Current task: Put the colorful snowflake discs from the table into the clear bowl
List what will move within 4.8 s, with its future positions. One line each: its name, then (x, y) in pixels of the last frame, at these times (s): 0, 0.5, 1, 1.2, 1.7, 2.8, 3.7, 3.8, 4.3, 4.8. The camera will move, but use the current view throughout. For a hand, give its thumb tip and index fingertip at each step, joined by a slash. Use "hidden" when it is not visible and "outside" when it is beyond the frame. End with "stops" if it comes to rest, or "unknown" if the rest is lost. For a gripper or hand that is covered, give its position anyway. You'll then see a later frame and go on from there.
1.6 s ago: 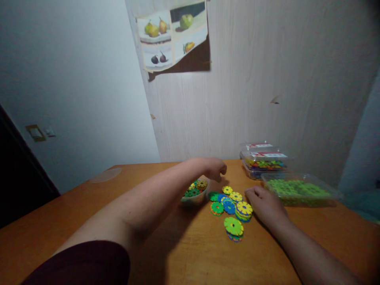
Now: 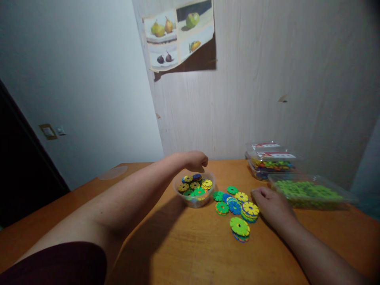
green snowflake disc: (232, 190) (232, 191) (232, 180) (213, 168) (188, 178) hidden hidden (188, 179) stops
green snowflake disc: hidden hidden (232, 190) (232, 190) (232, 190) (232, 190) (230, 175) (222, 169) (183, 186) (182, 187)
left hand: (202, 174)/(204, 169) (228, 195)/(235, 191) (228, 187)/(230, 182) (209, 176)/(212, 170) (190, 182)/(193, 174) (227, 181)/(230, 177) (227, 180)/(228, 175) (220, 175)/(221, 171) (181, 186)/(184, 182) (184, 190)/(189, 190)

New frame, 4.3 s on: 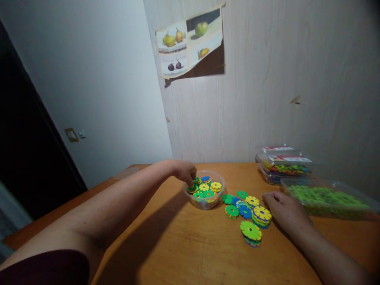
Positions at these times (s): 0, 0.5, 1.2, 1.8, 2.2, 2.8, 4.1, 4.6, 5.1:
green snowflake disc: (242, 194) (242, 194) (242, 194) (234, 181) (229, 172) (192, 186) (187, 189) stops
left hand: (190, 187)/(193, 183) (193, 191)/(198, 191) (235, 187)/(240, 185) (239, 200)/(240, 195) (228, 171)/(230, 169) (190, 184)/(193, 183) (177, 179)/(176, 189) (181, 180)/(180, 190) (183, 180)/(182, 191)
right hand: (265, 196)/(265, 205) (265, 196)/(265, 204) (266, 194)/(267, 206) (266, 195)/(266, 203) (266, 195)/(266, 204) (266, 196)/(266, 205) (272, 194)/(272, 196) (251, 210)/(251, 201) (250, 218)/(249, 204)

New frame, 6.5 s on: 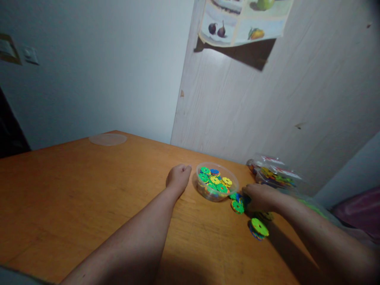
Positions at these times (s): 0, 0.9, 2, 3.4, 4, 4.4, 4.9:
blue snowflake disc: (246, 200) (221, 181) (205, 188) stops
lime snowflake disc: hidden (248, 208) hidden (246, 204) (232, 179) (216, 190) (216, 190)
right hand: (250, 210)/(246, 201) (221, 175)/(225, 177) (243, 183)/(242, 182) (250, 203)/(249, 201) (237, 177)/(243, 181) (221, 185)/(226, 188) (248, 203)/(250, 199)

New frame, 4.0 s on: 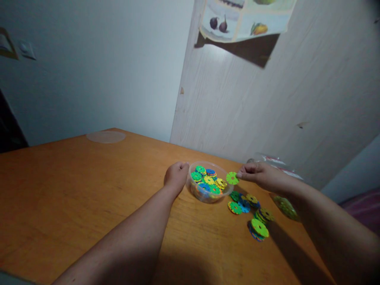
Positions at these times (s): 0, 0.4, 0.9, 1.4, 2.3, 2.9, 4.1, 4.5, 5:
lime snowflake disc: (232, 178) (216, 189) (215, 190) (215, 190) hidden hidden hidden hidden hidden
light blue snowflake disc: (244, 207) (244, 207) (244, 207) (245, 192) (212, 183) (217, 188) stops
yellow snowflake disc: hidden hidden hidden hidden hidden hidden (244, 187) (218, 173) (209, 180)
right hand: (237, 176)/(243, 181) (221, 185)/(226, 187) (248, 203)/(250, 199) (247, 189)/(253, 192) (215, 192)/(212, 188) (219, 190)/(216, 188) (244, 193)/(247, 189) (220, 179)/(219, 171) (238, 183)/(235, 179)

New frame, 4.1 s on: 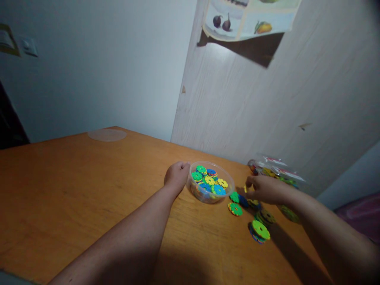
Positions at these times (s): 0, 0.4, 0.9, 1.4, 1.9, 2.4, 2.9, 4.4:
yellow snowflake disc: (245, 188) (218, 174) (210, 180) (210, 180) (210, 180) (210, 180) hidden hidden
dark blue snowflake disc: (243, 201) (243, 201) (243, 201) (241, 198) (242, 197) (232, 175) (210, 180) (210, 180)
green snowflake disc: (235, 197) (235, 197) (235, 197) (235, 197) (235, 197) (235, 197) (235, 197) (237, 169)
left hand: (189, 164)/(185, 175) (189, 164)/(185, 175) (189, 164)/(186, 175) (189, 165)/(186, 174) (189, 165)/(186, 175) (189, 163)/(184, 174) (190, 162)/(189, 171) (193, 165)/(194, 164)
right hand: (245, 194)/(247, 190) (221, 179)/(220, 172) (239, 184)/(236, 179) (247, 207)/(245, 200) (246, 206)/(244, 200) (236, 180)/(232, 175) (222, 178)/(219, 171) (237, 169)/(237, 170)

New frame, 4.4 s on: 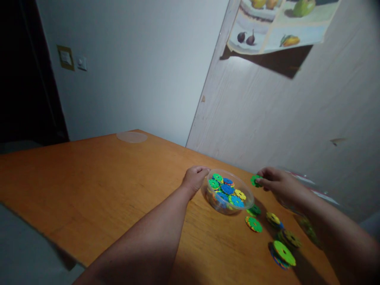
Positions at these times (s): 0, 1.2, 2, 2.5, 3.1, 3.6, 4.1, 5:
green snowflake disc: (256, 180) (227, 188) (227, 189) (227, 189) hidden hidden hidden hidden
green snowflake disc: (254, 211) (254, 211) (253, 209) (259, 196) (229, 190) stops
light blue snowflake disc: hidden hidden hidden (254, 210) (254, 210) (254, 195) (254, 180) (240, 194)
right hand: (257, 180)/(257, 182) (228, 192)/(231, 187) (261, 215)/(255, 208) (262, 201)/(259, 196) (251, 187)/(246, 183) (253, 214)/(249, 209) (254, 185)/(253, 182) (254, 215)/(251, 208)

